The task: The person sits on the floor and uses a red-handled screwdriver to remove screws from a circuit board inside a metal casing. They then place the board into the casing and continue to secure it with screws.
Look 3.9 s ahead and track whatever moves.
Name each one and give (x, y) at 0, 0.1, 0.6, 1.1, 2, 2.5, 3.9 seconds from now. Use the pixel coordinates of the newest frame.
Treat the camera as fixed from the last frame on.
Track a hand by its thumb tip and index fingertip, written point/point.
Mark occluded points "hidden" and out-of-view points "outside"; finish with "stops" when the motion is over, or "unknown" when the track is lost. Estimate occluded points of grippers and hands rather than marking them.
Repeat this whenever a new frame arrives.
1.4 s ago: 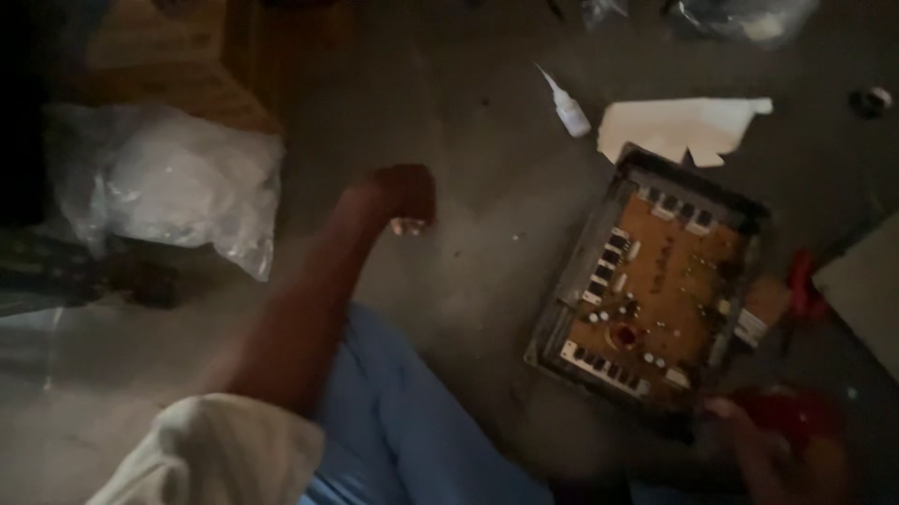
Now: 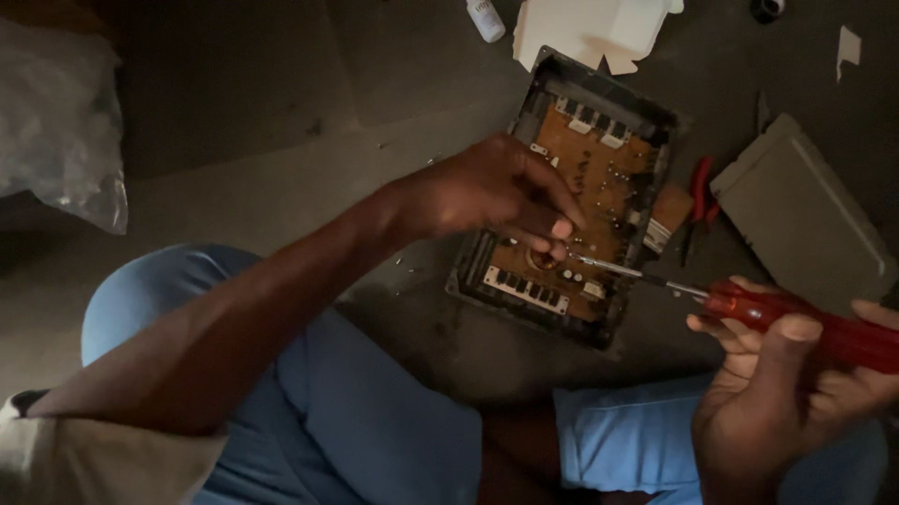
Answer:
red-handled screwdriver: (742, 304) (742, 306) (745, 299) (721, 297) (567, 271) (534, 281) (511, 271)
left hand: (568, 226)/(579, 221) (570, 231)/(588, 223) (574, 238)/(582, 228) (553, 258)/(550, 257) (493, 263)/(477, 264) (488, 253)/(479, 252) (465, 189)/(467, 184)
right hand: (794, 326)/(849, 308) (796, 329)/(858, 308) (791, 325)/(853, 314) (747, 317)/(798, 293) (552, 279)/(606, 245) (503, 287)/(557, 245) (497, 299)/(515, 243)

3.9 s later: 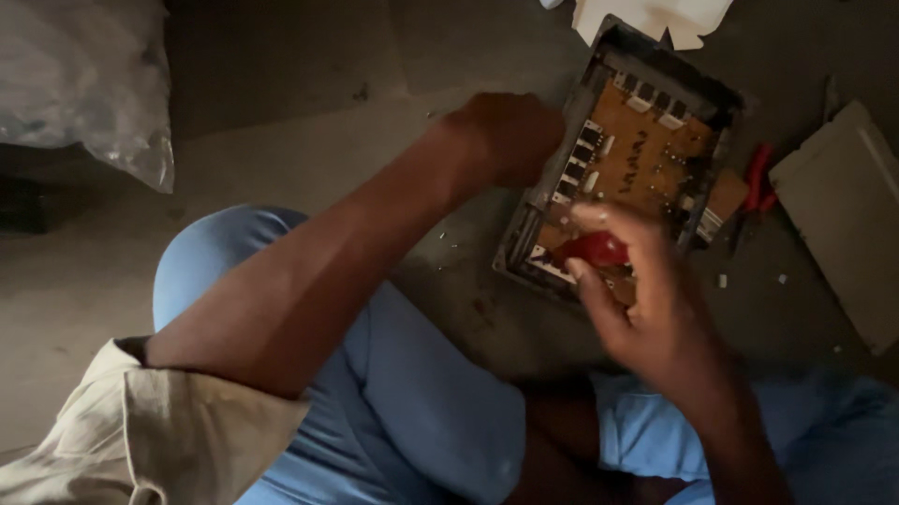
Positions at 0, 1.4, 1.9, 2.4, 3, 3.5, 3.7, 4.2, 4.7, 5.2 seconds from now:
red-handled screwdriver: (584, 251) (606, 241) (610, 227) (599, 238) (602, 235) (572, 258) (577, 261) (583, 256) (598, 247) (838, 174)
left hand: (520, 164)/(521, 159) (515, 155)/(529, 145) (525, 148)/(528, 143) (517, 150)/(523, 152) (508, 143)/(511, 145) outside outside (332, 89)/(327, 95) (349, 91)/(342, 84) (505, 38)/(500, 18)
right hand: (564, 280)/(595, 222) (571, 259)/(614, 203) (585, 255)/(589, 191) (551, 245)/(583, 173) (584, 262)/(610, 203) (569, 283)/(567, 230) (575, 276)/(573, 237) (575, 270)/(586, 230) (586, 266)/(599, 223) (854, 171)/outside

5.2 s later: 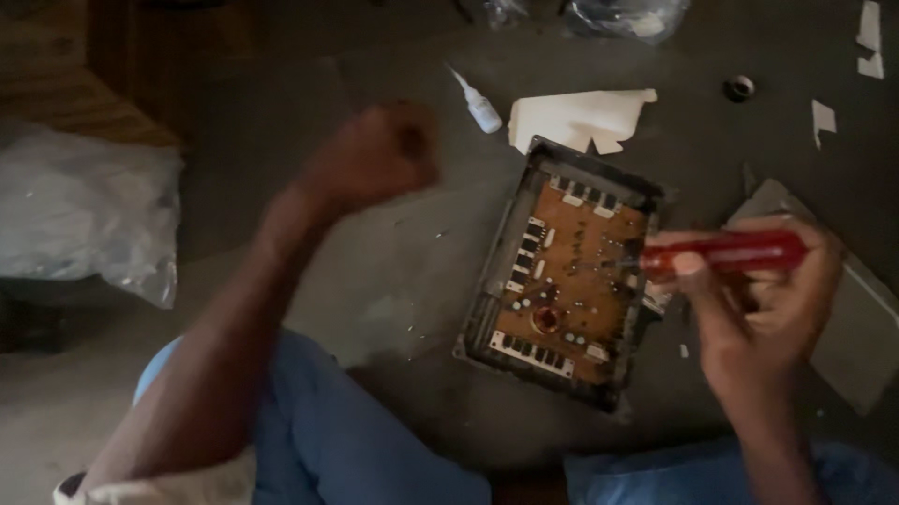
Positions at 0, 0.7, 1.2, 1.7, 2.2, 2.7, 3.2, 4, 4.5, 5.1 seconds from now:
red-handled screwdriver: (688, 258) (753, 237) (753, 236) (704, 237) (625, 176) (591, 177) (578, 161) (574, 164) (563, 155) (563, 158)
small metal screw: hidden (579, 226) (581, 228) (562, 254) hidden hidden hidden hidden hidden hidden
left hand: (431, 171)/(427, 158) (571, 226)/(578, 222) (572, 229)/(576, 227) (562, 252)/(559, 257) (529, 209)/(535, 213) (521, 230)/(539, 213) (523, 218)/(536, 209) stops
right hand: (698, 256)/(756, 224) (790, 232)/(855, 214) (787, 231)/(851, 213) (724, 229)/(773, 199) (621, 175)/(663, 136) (578, 185)/(605, 147) (557, 168)/(594, 125) (538, 167)/(580, 120) (538, 170)/(567, 120) (545, 166)/(565, 114)

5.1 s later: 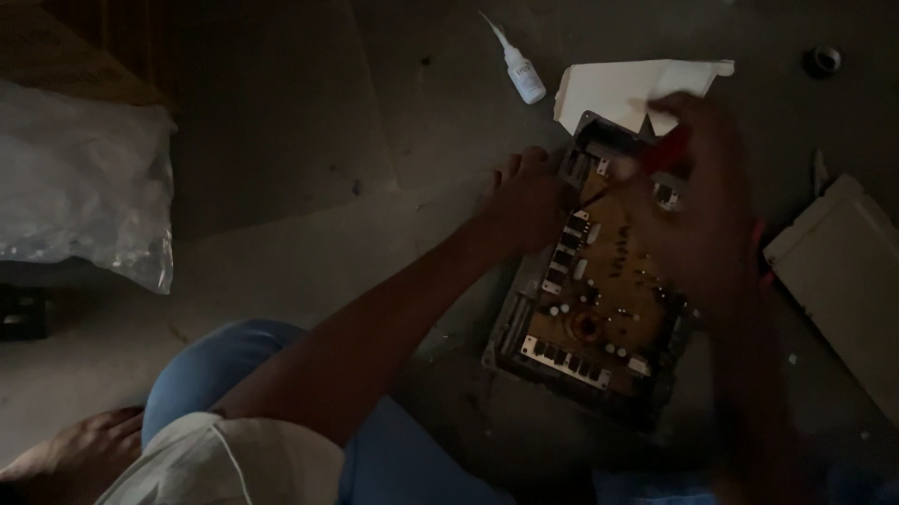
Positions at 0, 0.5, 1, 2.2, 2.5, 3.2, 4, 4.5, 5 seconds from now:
red-handled screwdriver: (649, 161) (662, 171) (649, 165) (651, 164) (649, 159) (662, 162) (685, 148) (663, 153) (662, 152)
left hand: (564, 216)/(576, 207) (565, 215)/(574, 203) (564, 215)/(574, 200) (565, 212)/(577, 203) (564, 214)/(576, 206) (561, 215)/(574, 199) (567, 222)/(584, 208) (387, 102)/(371, 97) (322, 138)/(300, 142)
right hand: (623, 169)/(661, 106) (622, 167)/(675, 115) (617, 182)/(654, 127) (599, 163)/(661, 110) (605, 158)/(668, 111) (613, 164)/(694, 110) (655, 154)/(717, 99) (641, 159)/(703, 95) (644, 156)/(710, 88)

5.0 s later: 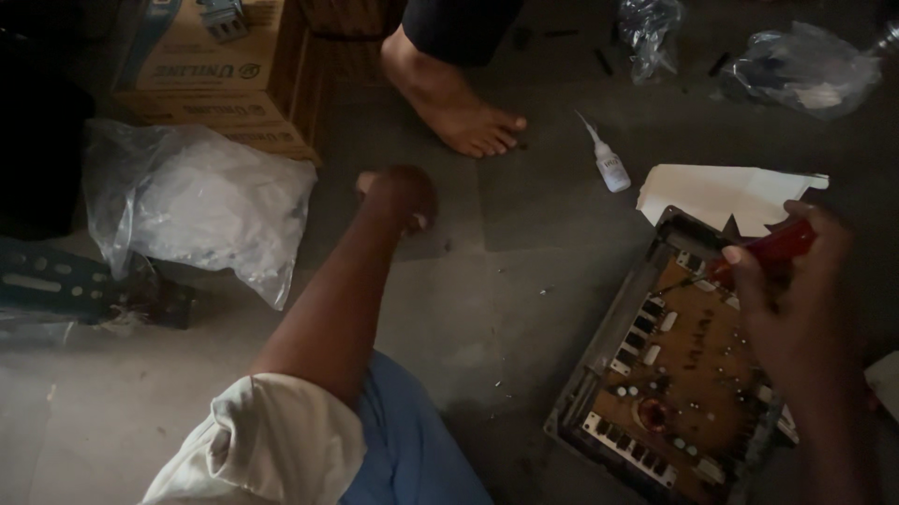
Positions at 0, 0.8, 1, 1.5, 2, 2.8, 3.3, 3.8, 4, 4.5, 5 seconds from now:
red-handled screwdriver: (747, 254) (767, 256) (782, 255) (860, 251) (879, 249) (887, 247) (812, 276) (733, 351) (724, 358) (709, 368) (696, 374)
small metal screw: hidden hidden hidden (672, 224) (687, 219) (690, 229) hidden hidden hidden hidden hidden
left hand: (427, 200)/(408, 201) (560, 178)/(538, 179) (605, 202)/(615, 191) (647, 220)/(668, 210) (671, 227)/(685, 214) (675, 228)/(687, 218) (646, 308)/(661, 298) (653, 381)/(646, 339) (644, 392)/(635, 350) (636, 388)/(660, 339) (635, 390)/(658, 339)
right hand: (728, 255)/(798, 203) (744, 256)/(802, 205) (789, 248)/(873, 207) outside outside outside (807, 266)/(875, 231) (720, 355)/(772, 314) (714, 359)/(761, 324) (694, 375)/(738, 340) (677, 384)/(721, 343)

